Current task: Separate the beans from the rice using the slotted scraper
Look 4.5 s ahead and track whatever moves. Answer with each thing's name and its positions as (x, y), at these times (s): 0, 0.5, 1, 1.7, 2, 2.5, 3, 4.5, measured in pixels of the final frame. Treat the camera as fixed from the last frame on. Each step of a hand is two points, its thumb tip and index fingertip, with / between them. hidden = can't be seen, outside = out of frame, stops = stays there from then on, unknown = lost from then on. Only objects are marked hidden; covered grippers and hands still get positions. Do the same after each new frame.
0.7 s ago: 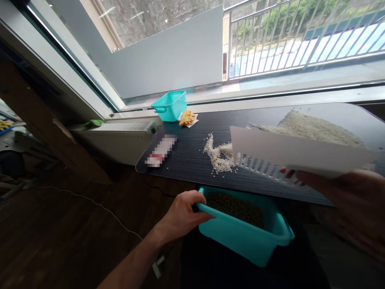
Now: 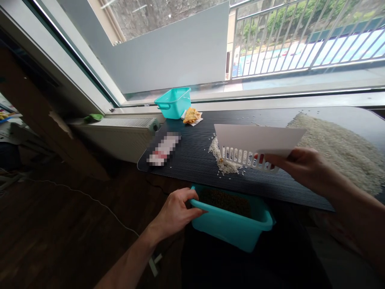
white slotted scraper: (257, 144) (252, 145) (250, 145) (244, 150) (241, 148) (248, 151) (241, 163) (270, 142)
teal plastic tub with beans: (232, 217) (230, 215) (227, 214) (226, 213) (225, 212) (225, 213) (223, 213) (250, 227)
small pile of white rice: (224, 159) (225, 162) (224, 162) (223, 165) (222, 164) (223, 165) (229, 146) (226, 159)
left hand: (202, 208)/(192, 210) (203, 206)/(191, 208) (201, 206)/(192, 206) (200, 204)/(189, 206) (199, 204)/(188, 206) (200, 205)/(189, 206) (197, 207)/(187, 207) (217, 212)/(206, 213)
right hand: (261, 155)/(258, 159) (260, 156)/(256, 161) (256, 157)/(254, 161) (254, 160)/(252, 165) (249, 159)/(250, 166) (256, 164)/(253, 168) (248, 181)/(243, 177) (279, 154)/(271, 158)

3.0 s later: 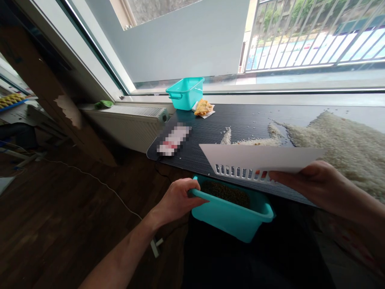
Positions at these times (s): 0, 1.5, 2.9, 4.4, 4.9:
white slotted scraper: (259, 160) (292, 141) (238, 165) (298, 127) (276, 139)
teal plastic tub with beans: (232, 209) (260, 226) (226, 213) (254, 223) (252, 220)
small pile of white rice: (247, 141) (240, 155) (259, 143) (259, 143) (249, 144)
left hand: (205, 200)/(195, 199) (226, 207)/(214, 206) (205, 201)/(198, 202) (221, 205)/(214, 203) (221, 202)/(212, 201)
right hand: (267, 178)/(257, 175) (303, 154)/(289, 158) (241, 180)/(237, 184) (302, 141)/(299, 147) (282, 149)/(281, 154)

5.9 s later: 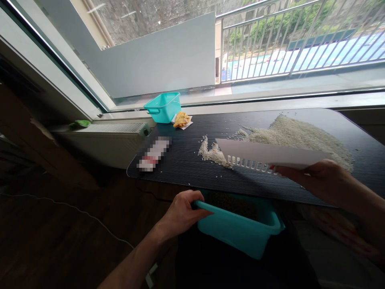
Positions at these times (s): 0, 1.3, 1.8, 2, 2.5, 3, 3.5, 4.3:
white slotted scraper: (268, 157) (269, 174) (269, 136) (247, 129) (236, 132) (235, 131) (241, 133) (208, 148)
teal plastic tub with beans: (238, 223) (238, 224) (235, 221) (232, 221) (230, 220) (229, 220) (227, 218) (212, 213)
small pile of white rice: (215, 154) (216, 154) (216, 154) (216, 154) (218, 155) (218, 155) (218, 156) (219, 160)
left hand: (209, 210)/(199, 211) (209, 212)/(197, 211) (205, 212)/(195, 212) (203, 211)/(193, 211) (200, 210)/(192, 210) (199, 210)/(191, 211) (198, 208)/(190, 209) (187, 203)/(178, 206)
right hand: (273, 168)/(272, 169) (277, 184)/(272, 182) (271, 152)/(270, 156) (251, 138)/(250, 142) (243, 141)/(244, 146) (241, 140)/(242, 145) (250, 142)/(249, 147) (216, 154)/(215, 154)

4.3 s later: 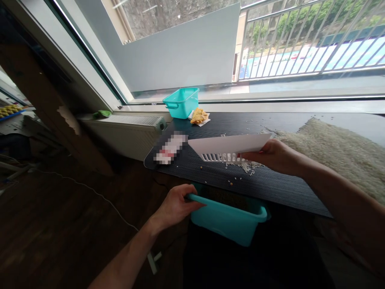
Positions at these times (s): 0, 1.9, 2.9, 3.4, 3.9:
white slotted scraper: (227, 148) outside (323, 128) (311, 140) (332, 129)
teal plastic tub with beans: (227, 215) (248, 127) (283, 71) (379, 85) outside
left hand: (202, 202)/(192, 203) (208, 131)/(196, 138) (258, 82)/(237, 93) (343, 91)/(318, 99) (345, 92)/(329, 85)
right hand: (238, 156)/(234, 155) outside (337, 131)/(324, 131) (327, 147)/(311, 139) (355, 132)/(333, 128)

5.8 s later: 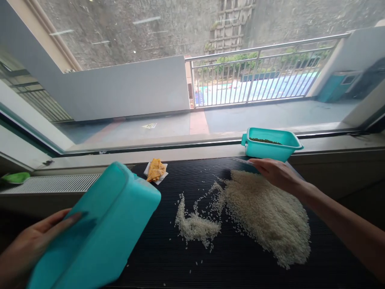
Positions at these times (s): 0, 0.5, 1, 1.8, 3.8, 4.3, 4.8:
white slotted scraper: (256, 165) (218, 178) (178, 180) (161, 232) (162, 235) (175, 244) (192, 257)
right hand: (251, 164)/(246, 163) (229, 179)/(220, 179) (188, 175)/(180, 179) (176, 213)/(163, 228) (177, 218)/(169, 223) unknown

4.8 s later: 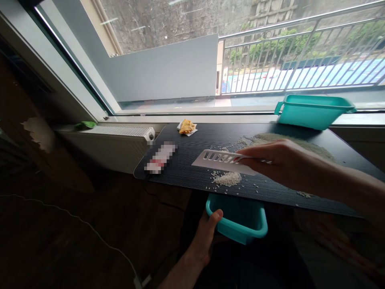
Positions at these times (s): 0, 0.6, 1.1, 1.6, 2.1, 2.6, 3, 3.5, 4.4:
white slotted scraper: (226, 161) (280, 177) (244, 168) (233, 161) (233, 148) (255, 159) (264, 143) outside outside
empty teal plastic tub: (237, 218) (231, 218) (228, 220) (221, 221) (202, 224) (204, 225) (238, 230) (267, 237) (332, 251)
small pile of white rice: (227, 177) (227, 177) (233, 175) (239, 174) (245, 172) (229, 154) (240, 161) stops
left hand: (223, 207)/(221, 208) (215, 205)/(217, 206) (211, 207)/(216, 208) (206, 208)/(211, 207) (184, 214)/(191, 215) (185, 210)/(192, 213) (216, 208)/(225, 216) unknown
right hand: (237, 157)/(233, 166) (292, 176)/(277, 172) (241, 153)/(246, 162) (233, 146)/(235, 154) (228, 135)/(230, 137) (256, 144)/(252, 150) (270, 131)/(264, 141) outside outside

